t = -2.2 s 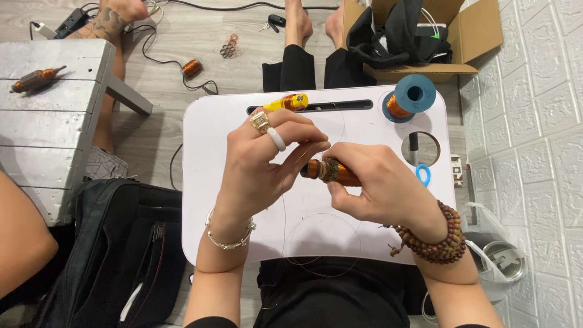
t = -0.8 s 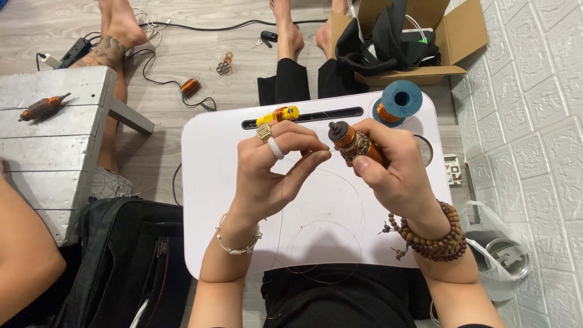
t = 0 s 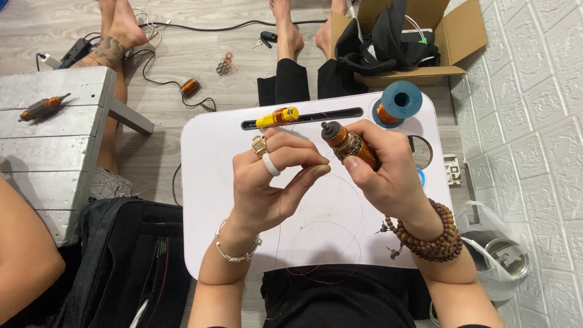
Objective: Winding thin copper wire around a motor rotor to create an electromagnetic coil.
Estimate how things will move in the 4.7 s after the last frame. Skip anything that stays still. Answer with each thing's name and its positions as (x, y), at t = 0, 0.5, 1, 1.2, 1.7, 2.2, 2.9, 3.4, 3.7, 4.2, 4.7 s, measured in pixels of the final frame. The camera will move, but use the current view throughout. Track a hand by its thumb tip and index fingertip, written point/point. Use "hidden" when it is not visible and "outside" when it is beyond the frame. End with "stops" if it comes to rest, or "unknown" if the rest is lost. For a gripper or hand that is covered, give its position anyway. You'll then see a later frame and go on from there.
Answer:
copper-wound motor rotor: (350, 146) (352, 146) (351, 155) (349, 159) (352, 162) (346, 176) (343, 175) (343, 163) (350, 159) (347, 160) (352, 166)
thin copper wire strand: (319, 220) (318, 222) (314, 224) (311, 221) (310, 228) (310, 225) (315, 219) (327, 214) (331, 216) (326, 221) (322, 219)
left hand: (329, 171)/(321, 169) (327, 165)/(319, 163) (326, 155)/(326, 155) (326, 155)/(324, 156) (331, 160)/(329, 160) (325, 160)/(327, 157) (327, 166)/(329, 167) (334, 171)/(339, 178) (332, 169)/(334, 172) (332, 165)/(330, 168) (333, 165)/(331, 163)
right hand: (348, 163)/(336, 143) (357, 162)/(338, 147) (360, 163)/(332, 155) (358, 170)/(332, 165) (355, 170)/(331, 171) (351, 191)/(330, 193) (328, 179)/(338, 174) (333, 167)/(340, 155) (335, 166)/(331, 147) (349, 167)/(328, 155) (362, 166)/(333, 166)

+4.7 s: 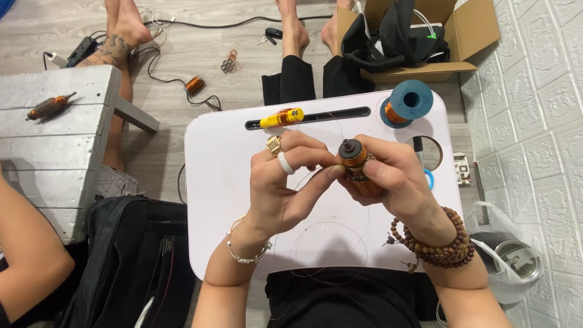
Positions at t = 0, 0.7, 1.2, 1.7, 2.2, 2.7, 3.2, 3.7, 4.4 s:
copper-wound motor rotor: (359, 167) (370, 179) (355, 189) (350, 188) (360, 179) (365, 177) (360, 173) (362, 193) (345, 226)
thin copper wire strand: (328, 221) (316, 220) (315, 214) (326, 209) (355, 218) (342, 217) (335, 221) (333, 227) (348, 174)
left hand: (340, 166)/(338, 164) (346, 168)/(346, 167) (335, 168)/(332, 167) (340, 183)/(341, 184) (348, 195)/(347, 197) (341, 188)/(338, 187) (340, 183)/(339, 176) (334, 195)/(330, 189) (335, 206)/(326, 209)
right hand: (369, 167)/(339, 166) (386, 175)/(358, 201) (351, 203)/(345, 195) (341, 193)/(356, 183) (345, 185)/(364, 165) (353, 193)/(342, 174) (367, 181)/(344, 182) (352, 202)/(345, 187) (329, 224)/(347, 204)

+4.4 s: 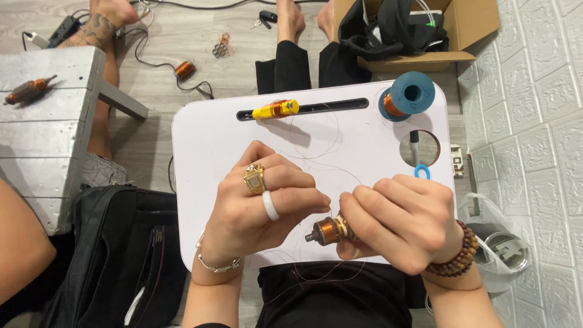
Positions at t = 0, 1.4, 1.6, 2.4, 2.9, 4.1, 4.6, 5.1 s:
copper-wound motor rotor: (342, 228) (344, 200) (345, 201) (353, 194) (352, 194) (357, 199) (348, 199) (359, 192)
thin copper wire strand: (346, 173) (338, 154) (341, 153) (330, 155) (328, 157) (326, 160) (323, 237) (316, 235)
left hand: (332, 207)/(323, 211) (341, 215)/(336, 213) (333, 211)/(332, 217) (331, 208)/(331, 215) (328, 204)/(324, 209) (329, 203)/(320, 205) (311, 205)/(311, 200) (323, 200)/(321, 194)
right hand: (326, 226)/(345, 204) (328, 197)/(352, 180) (333, 194)/(352, 179) (337, 195)/(345, 194) (339, 192)/(343, 202) (345, 193)/(351, 207) (338, 193)/(342, 203) (352, 177)/(350, 196)

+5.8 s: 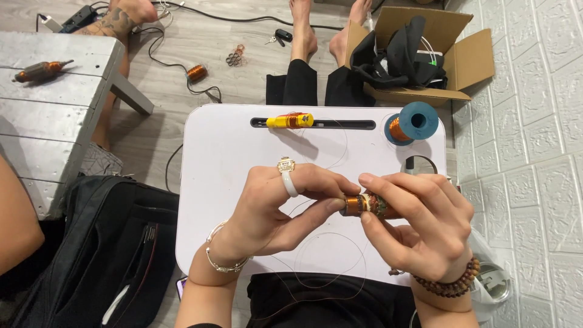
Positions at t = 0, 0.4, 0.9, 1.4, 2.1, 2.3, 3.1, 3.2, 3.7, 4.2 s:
copper-wound motor rotor: (373, 205) (375, 203) (372, 211) (365, 222) (360, 233) (361, 234) (375, 236) (383, 231) (401, 185) (402, 173)
thin copper wire strand: (332, 232) (329, 231) (330, 232) (340, 180) (341, 178) (341, 181) (354, 193) (358, 197) (374, 215) (371, 216)
left hand: (340, 209)/(341, 199) (339, 217)/(335, 210) (334, 219)/(333, 215) (335, 221)/(334, 212) (335, 226)/(337, 218) (338, 220)/(332, 213) (344, 221)/(340, 218) (349, 216)/(346, 215) (358, 189)/(360, 189) (360, 193)/(367, 192)
right hand: (359, 198)/(358, 220) (365, 198)/(362, 217) (360, 202)/(356, 226) (348, 215)/(350, 235) (345, 217)/(344, 247) (347, 220)/(349, 248) (359, 228)/(365, 253) (360, 229)/(370, 245) (380, 199)/(404, 182) (391, 189)/(416, 163)

